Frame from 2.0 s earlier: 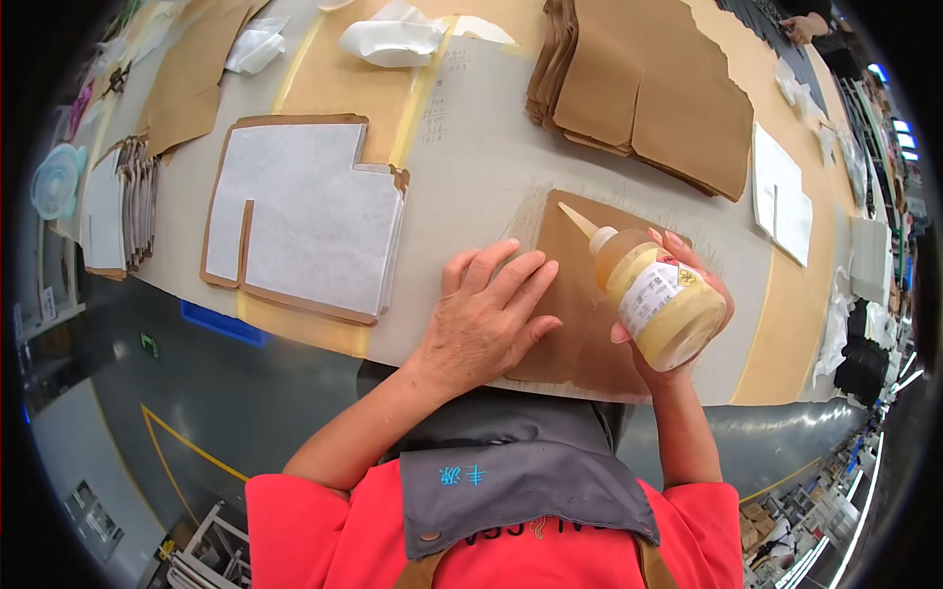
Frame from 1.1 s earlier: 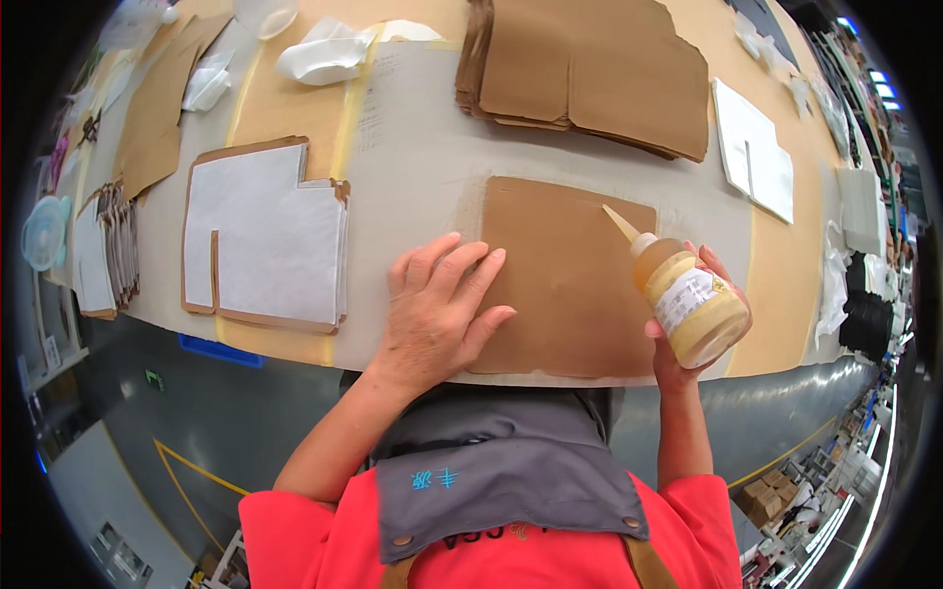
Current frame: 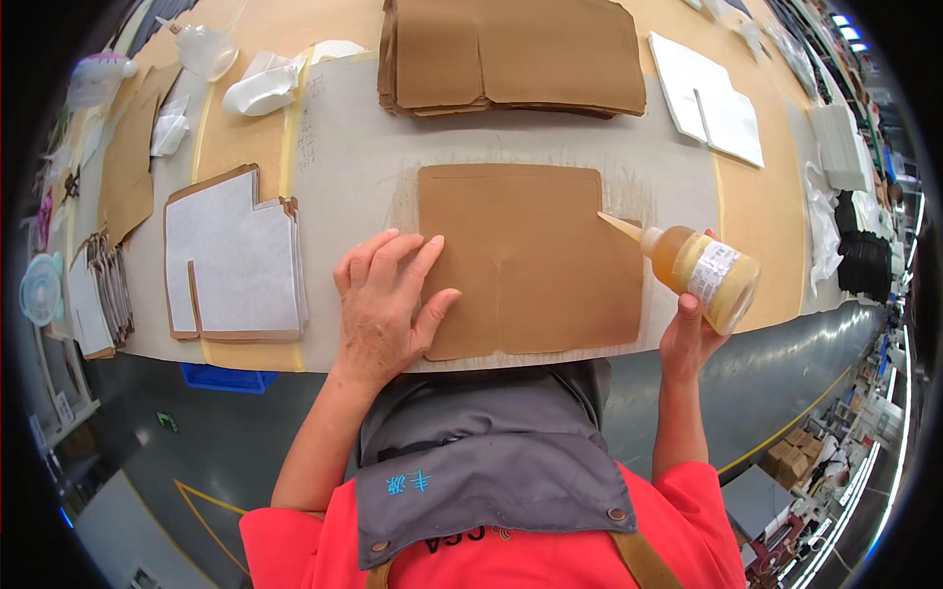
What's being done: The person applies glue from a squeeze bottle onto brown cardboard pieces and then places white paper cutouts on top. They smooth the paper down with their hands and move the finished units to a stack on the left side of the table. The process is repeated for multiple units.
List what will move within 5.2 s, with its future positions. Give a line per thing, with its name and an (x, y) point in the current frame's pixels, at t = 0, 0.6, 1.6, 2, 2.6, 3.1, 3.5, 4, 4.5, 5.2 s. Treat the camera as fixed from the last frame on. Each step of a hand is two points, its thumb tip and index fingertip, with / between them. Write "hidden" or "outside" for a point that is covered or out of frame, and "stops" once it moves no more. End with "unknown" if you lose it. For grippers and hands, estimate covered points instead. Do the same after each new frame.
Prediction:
glue squeeze bottle: (703, 274) (721, 294) (723, 354) (717, 381) (695, 373) (654, 368) (668, 328) (619, 314) (637, 304) (644, 323)
left hand: (453, 293)/(434, 243) (447, 291)/(433, 243) (442, 284)/(431, 235) (442, 282)/(432, 235) (443, 282)/(430, 234) (450, 283)/(436, 234) (431, 285)/(430, 248) (425, 293)/(431, 272) stops
right hand: (685, 294)/(735, 252) (702, 310)/(755, 280) (715, 375)/(745, 334) (713, 400)/(738, 360) (707, 389)/(700, 355) (665, 388)/(665, 342) (709, 351)/(671, 303) (570, 363)/(654, 256) (599, 346)/(673, 253) (628, 359)/(678, 271)

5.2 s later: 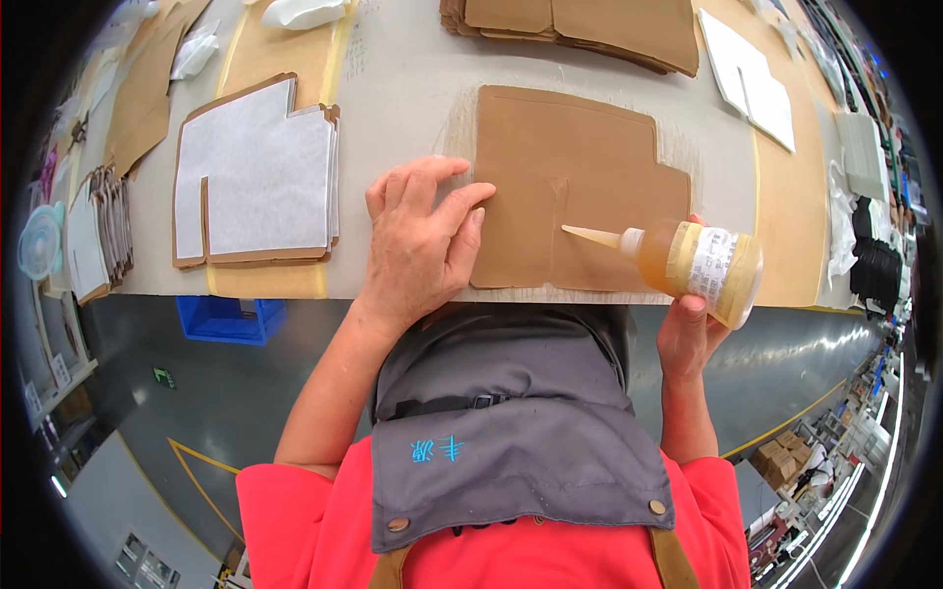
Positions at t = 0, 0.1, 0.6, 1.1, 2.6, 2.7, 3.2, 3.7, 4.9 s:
glue squeeze bottle: (698, 268) (698, 275) (698, 311) (712, 209) (642, 269) (638, 260) (660, 100) (653, 114) (717, 240)
left hand: (469, 216)/(483, 191) (468, 214)/(484, 190) (467, 213)/(482, 188) (467, 214)/(482, 194) (459, 208)/(478, 180) (455, 206)/(475, 177) (436, 203)/(456, 172) (439, 203)/(459, 173) (433, 193)/(453, 166)
right hand: (689, 297)/(726, 225) (688, 309)/(725, 232) (699, 349)/(724, 264) (731, 238)/(716, 181) (653, 305)/(660, 222) (669, 285)/(650, 215) (681, 106)/(655, 79) (672, 120)/(645, 92) (767, 265)/(728, 204)

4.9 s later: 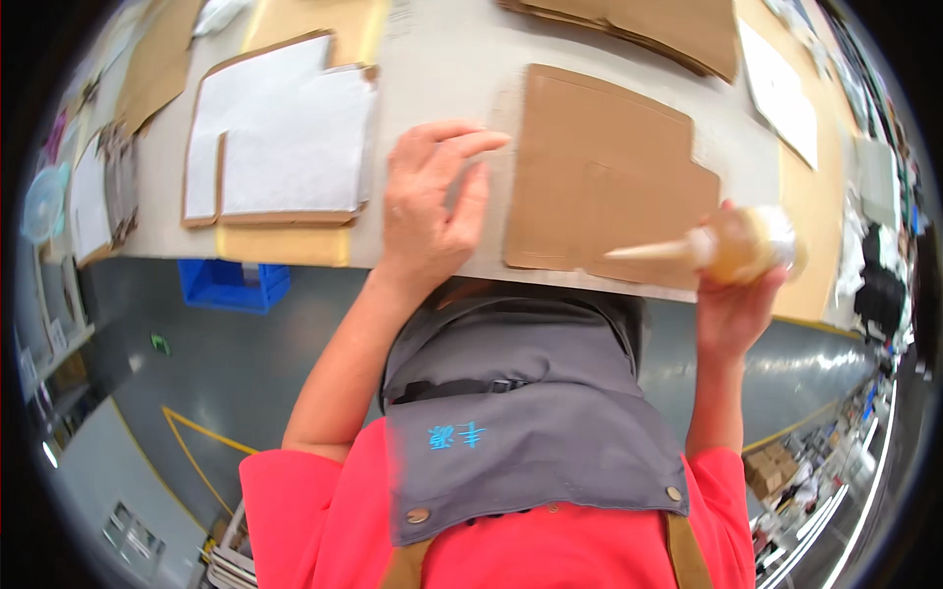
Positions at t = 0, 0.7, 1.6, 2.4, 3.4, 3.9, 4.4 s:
glue squeeze bottle: (741, 246) hidden (817, 254) stops
white paper cutout: (782, 94) (782, 94) (792, 80) (791, 81) (882, 201) (871, 181) (687, 120)
left hand: (472, 165)/(496, 140) (456, 169)/(485, 142) (726, 72)/(741, 80) (725, 67)/(733, 70) (733, 87)/(741, 92) (801, 55)/(774, 69) (620, 34)/(688, 53)
right hand: (788, 276)/(755, 212) (802, 165)/(815, 159) (747, 77)/(745, 83) (762, 72)/(753, 80) (909, 221)/(900, 201) (880, 136)/(868, 125) (845, 134)/(796, 107)

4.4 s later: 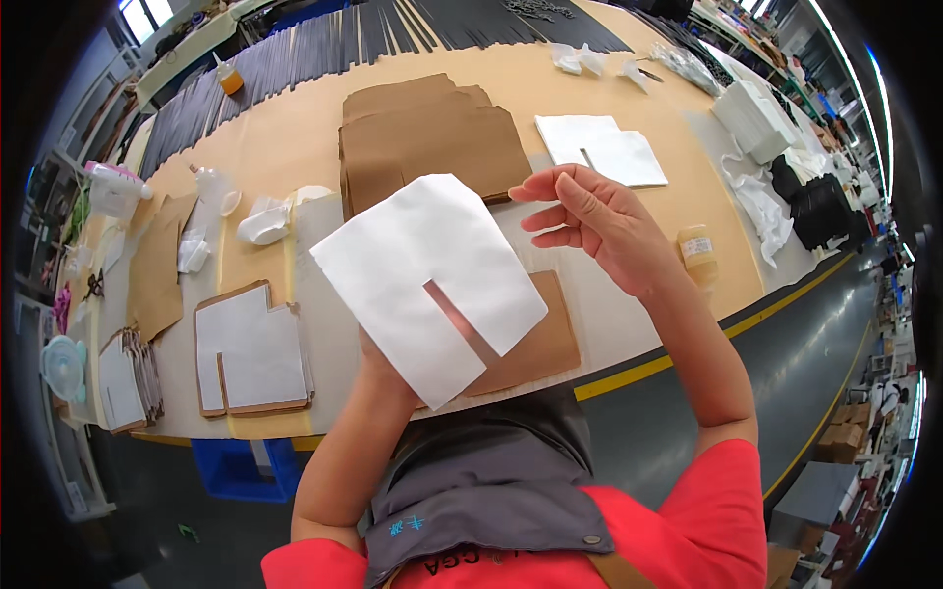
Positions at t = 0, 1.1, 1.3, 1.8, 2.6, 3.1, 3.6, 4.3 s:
white paper cutout: (432, 275) (471, 345) (479, 332) (481, 322) stops
left hand: (377, 251)/(437, 220) (403, 359)/(420, 345) (420, 347)/(425, 329) (424, 330)/(425, 313) (424, 325)/(430, 311) (426, 332)/(422, 312) (425, 343)/(406, 305) (425, 347)/(410, 309)
right hand: (564, 169)/(529, 188) (553, 349)/(545, 340) (562, 335)/(557, 325) (560, 324)/(558, 312) (555, 321)/(555, 310) (557, 321)/(558, 305) stops

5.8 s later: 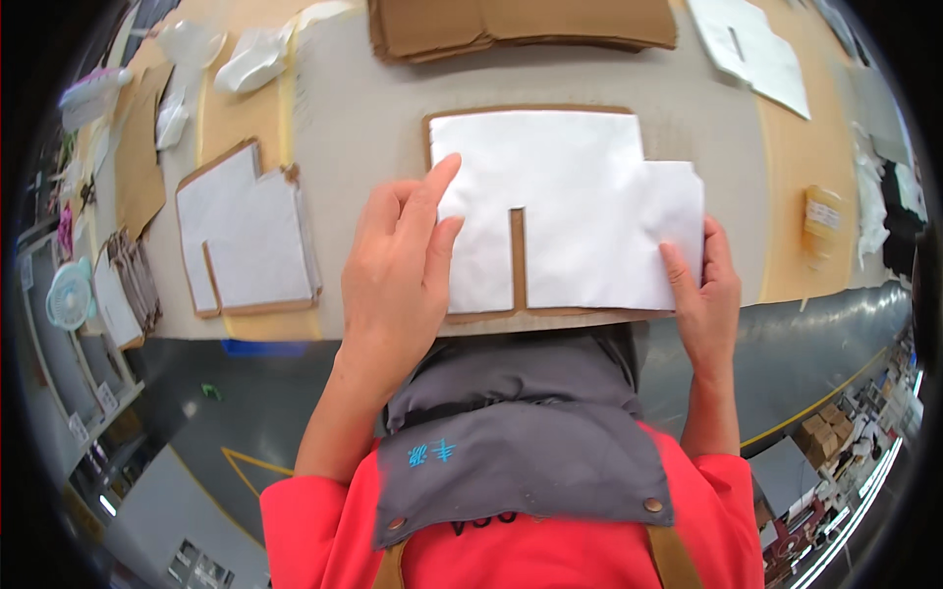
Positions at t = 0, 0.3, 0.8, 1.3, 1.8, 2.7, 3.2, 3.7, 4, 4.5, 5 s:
white paper cutout: (563, 211) (547, 157) (543, 166) (548, 175) (552, 198) (552, 198) (552, 198) (552, 198) (552, 198) (537, 196) (535, 195)
left hand: (444, 222)/(458, 164) (575, 221)/(625, 188) (603, 224)/(642, 198) (626, 249)/(659, 233) (638, 270)/(672, 243) (502, 297)/(508, 218) (479, 157)/(430, 91) (508, 230)/(434, 136) (426, 190)/(380, 133) (434, 189)/(405, 137) (474, 196)/(447, 129)
right hand: (668, 243)/(684, 213) (672, 245)/(703, 197) (663, 243)/(697, 196) (677, 247)/(717, 206) (647, 316)/(658, 276) (563, 335)/(587, 229) (613, 152)/(653, 86) (606, 213)/(664, 124) (491, 133)/(491, 117) (507, 127)/(499, 122) (517, 134)/(502, 129)

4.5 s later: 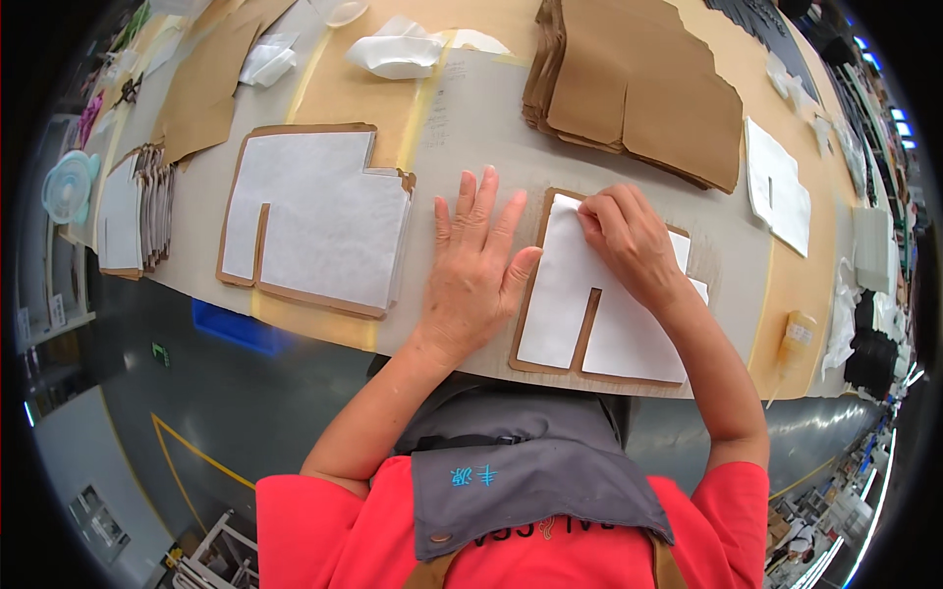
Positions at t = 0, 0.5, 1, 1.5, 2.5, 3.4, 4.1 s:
white paper cutout: (601, 281) (604, 281) (614, 285) (620, 287) (629, 305) (754, 407) (758, 308)
left hand: (533, 251)/(520, 196) (561, 267)/(557, 204) (585, 279)/(574, 225) (572, 237)/(567, 223) (606, 242)/(640, 243) (610, 217)/(662, 224) (555, 398)/(594, 360)
right hand: (595, 218)/(594, 213) (600, 226)/(598, 220) (604, 248)/(620, 202) (605, 244)/(607, 225) (657, 289)/(657, 284) (818, 389)/(814, 372) (812, 258)/(811, 239)

